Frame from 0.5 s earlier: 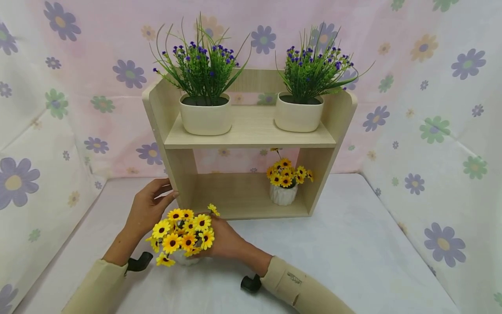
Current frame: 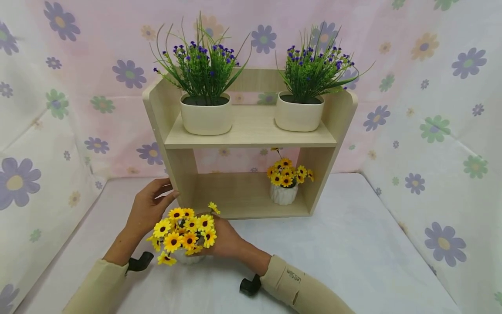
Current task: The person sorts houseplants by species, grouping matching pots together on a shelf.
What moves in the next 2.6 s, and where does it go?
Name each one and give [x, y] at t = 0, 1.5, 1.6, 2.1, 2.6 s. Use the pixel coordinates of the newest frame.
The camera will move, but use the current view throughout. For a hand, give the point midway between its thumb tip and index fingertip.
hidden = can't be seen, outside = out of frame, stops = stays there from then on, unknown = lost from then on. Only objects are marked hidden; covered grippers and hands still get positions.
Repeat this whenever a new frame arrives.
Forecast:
white pot of yellow daisies: [184, 237] [216, 197] [215, 195] [212, 187] [210, 184]
right hand: [186, 235] [212, 198] [212, 198] [211, 192] [213, 186]

